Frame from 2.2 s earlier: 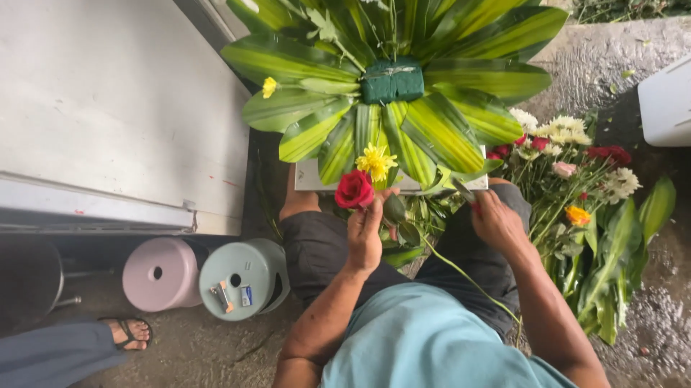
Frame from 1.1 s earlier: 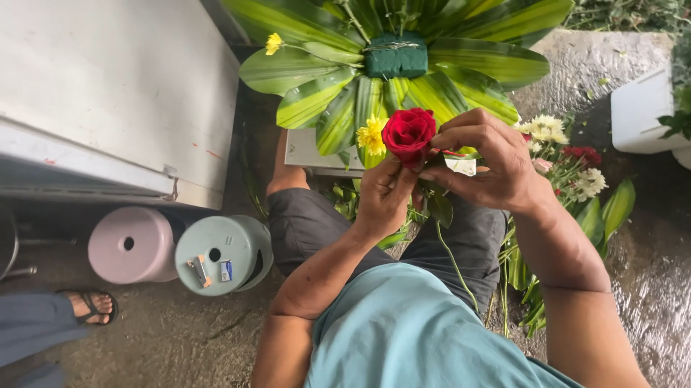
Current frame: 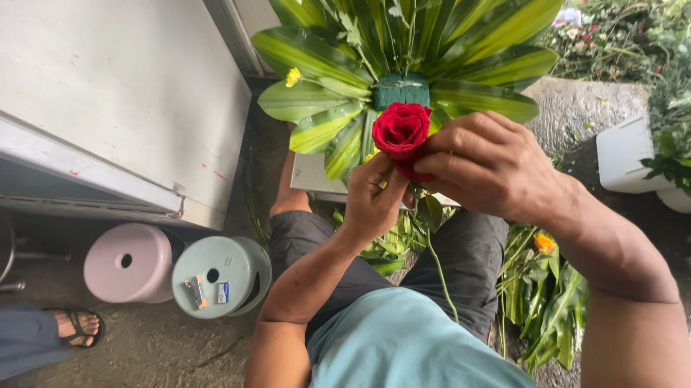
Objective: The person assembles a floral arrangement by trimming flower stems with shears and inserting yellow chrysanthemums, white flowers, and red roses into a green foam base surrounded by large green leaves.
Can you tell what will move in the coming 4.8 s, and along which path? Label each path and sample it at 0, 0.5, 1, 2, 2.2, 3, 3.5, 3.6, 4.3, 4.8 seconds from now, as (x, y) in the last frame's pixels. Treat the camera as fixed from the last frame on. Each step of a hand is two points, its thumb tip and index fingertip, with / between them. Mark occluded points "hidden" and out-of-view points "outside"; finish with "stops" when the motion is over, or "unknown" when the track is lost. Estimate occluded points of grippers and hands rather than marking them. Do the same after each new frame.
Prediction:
red rose: (402, 131) (367, 68) (391, 95) (412, 102) (411, 102) (424, 105) (409, 107) (414, 114) (422, 121) (401, 161)
left hand: (406, 166)/(418, 173) (375, 130)/(386, 112) (390, 138)/(393, 136) (409, 145)/(404, 137) (406, 143)/(399, 138) (407, 144)/(404, 140) (407, 148)/(392, 142) (408, 151)/(396, 147) (413, 148)/(394, 173) (397, 178)/(393, 181)
right hand: (420, 169)/(417, 168) (453, 147)/(462, 122) (386, 153)/(409, 133) (401, 161)/(426, 128) (412, 143)/(428, 140) (426, 155)/(451, 130) (420, 151)/(446, 123) (418, 155)/(445, 127) (428, 158)/(410, 155) (421, 186)/(435, 171)

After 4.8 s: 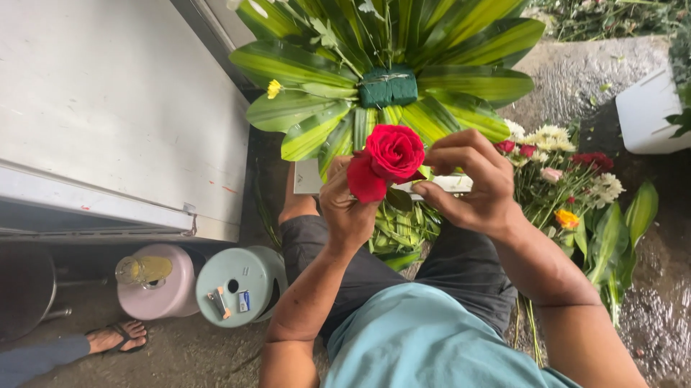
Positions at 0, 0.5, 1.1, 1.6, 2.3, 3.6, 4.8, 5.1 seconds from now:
red rose: (392, 155) (390, 142) (390, 141) (383, 150) (413, 143) (408, 138) (405, 131) (398, 129)
left hand: (391, 173)/(387, 176) (392, 171)/(385, 166) (386, 164)/(386, 171) (391, 178)/(386, 177) (407, 160)/(408, 168) (404, 163)/(403, 154) (400, 153)/(396, 137) (395, 151)/(391, 136)
right hand: (414, 178)/(426, 162) (401, 166)/(422, 149) (400, 169)/(399, 167) (434, 188)/(442, 161) (427, 166)/(425, 163) (414, 159)/(418, 157) (425, 144)/(425, 150) (410, 166)/(410, 166)

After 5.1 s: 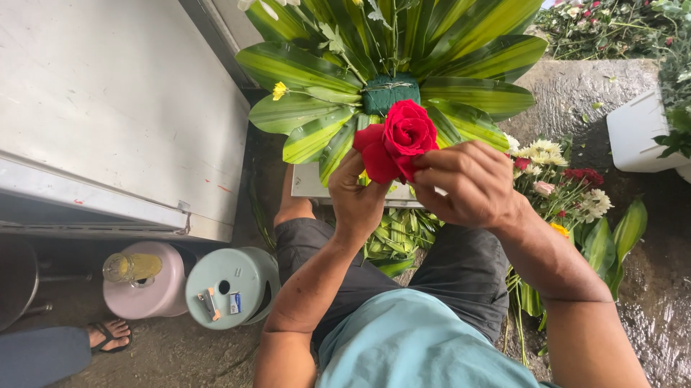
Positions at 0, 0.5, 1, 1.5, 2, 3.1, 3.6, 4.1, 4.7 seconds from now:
red rose: (405, 136) (410, 142) (406, 152) (400, 150) (405, 154) (400, 160) (403, 168) (394, 176) (391, 174)
left hand: (400, 158)/(396, 143) (404, 169)/(398, 157) (405, 170)/(393, 178) (402, 165)/(388, 184) (402, 168)/(396, 180) (403, 178)/(394, 174) (401, 186)/(395, 183) (393, 188)/(391, 187) (396, 189)/(390, 184)
right hand: (416, 173)/(416, 173) (423, 164)/(409, 171) (428, 164)/(427, 153) (413, 182)/(408, 180) (430, 185)/(409, 191) (429, 183)/(431, 187) (421, 190)/(416, 191) (453, 186)/(436, 199) (412, 188)/(413, 183)

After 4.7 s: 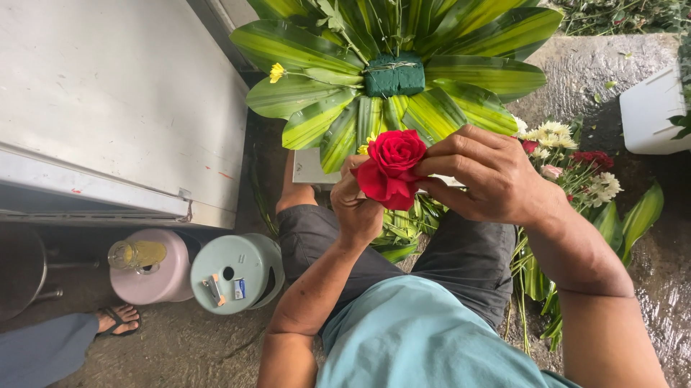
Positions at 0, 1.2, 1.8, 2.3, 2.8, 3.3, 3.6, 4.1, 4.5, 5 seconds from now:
red rose: (393, 162) (397, 156) (392, 160) (396, 156) (405, 160) (398, 158) (375, 159) (270, 140) (263, 160) (269, 150)
left hand: (398, 177)/(392, 171) (394, 174)/(393, 166) (394, 172)/(394, 165) (405, 171)/(398, 189) (415, 181)/(407, 196) (401, 174)/(397, 167) (381, 173)/(378, 171) (303, 153)/(285, 148) (296, 169)/(286, 169) (397, 210)/(397, 208)
right hand: (415, 176)/(416, 171) (432, 186)/(415, 199) (444, 165)/(442, 163) (428, 176)/(420, 177) (426, 173)/(422, 179) (422, 167)/(413, 149) (455, 166)/(452, 138) (383, 234)/(383, 210) (394, 242)/(391, 221) (403, 220)/(398, 215)

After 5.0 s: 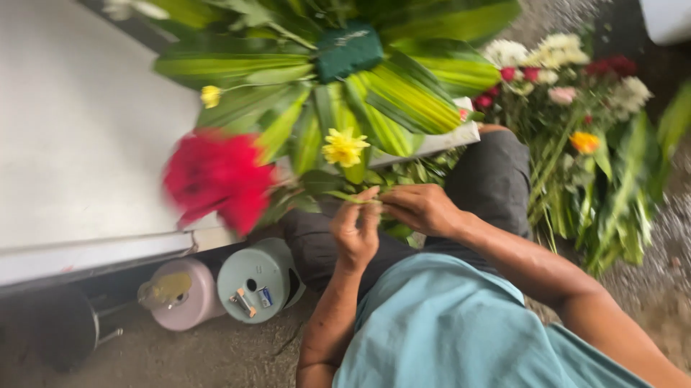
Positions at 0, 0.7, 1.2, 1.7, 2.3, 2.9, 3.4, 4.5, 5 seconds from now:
red rose: (219, 181) (142, 280) (189, 325) outside outside (78, 278) outside hidden hidden
red-handled knife: (463, 113) (419, 140) (386, 212) (439, 196) (434, 196) (437, 135) (525, 117) (471, 150) (468, 151)
left hand: (370, 200)/(371, 197) (302, 223)/(310, 215) (335, 229)/(345, 223) (241, 112)/(263, 115) outside (379, 138)/(394, 133) (302, 214)/(351, 168) outside/(278, 4) (280, 7)/(289, 12)
right hand: (383, 205)/(377, 201) (413, 150)/(413, 140) (383, 222)/(381, 200) (439, 206)/(437, 179) (440, 207)/(432, 188) (437, 148)/(437, 112) (517, 123)/(513, 100) (473, 160)/(468, 152) (470, 160)/(465, 154)

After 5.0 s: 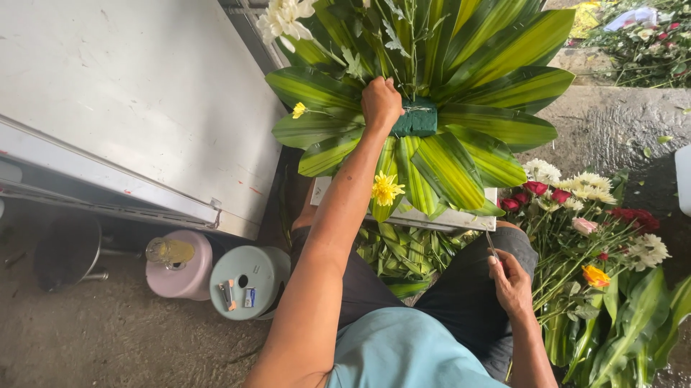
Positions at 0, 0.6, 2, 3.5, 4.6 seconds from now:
red-handled knife: (492, 249) (494, 250) (490, 245) (525, 265) hidden
left hand: (388, 79)/(391, 85) (391, 79)/(391, 88) (390, 79)/(383, 89) (304, 278)/(299, 285) (309, 280)/(295, 268)
right hand: (492, 257)/(489, 250) (491, 256)/(489, 249) (491, 254)/(487, 249) (522, 273)/(524, 276) unknown

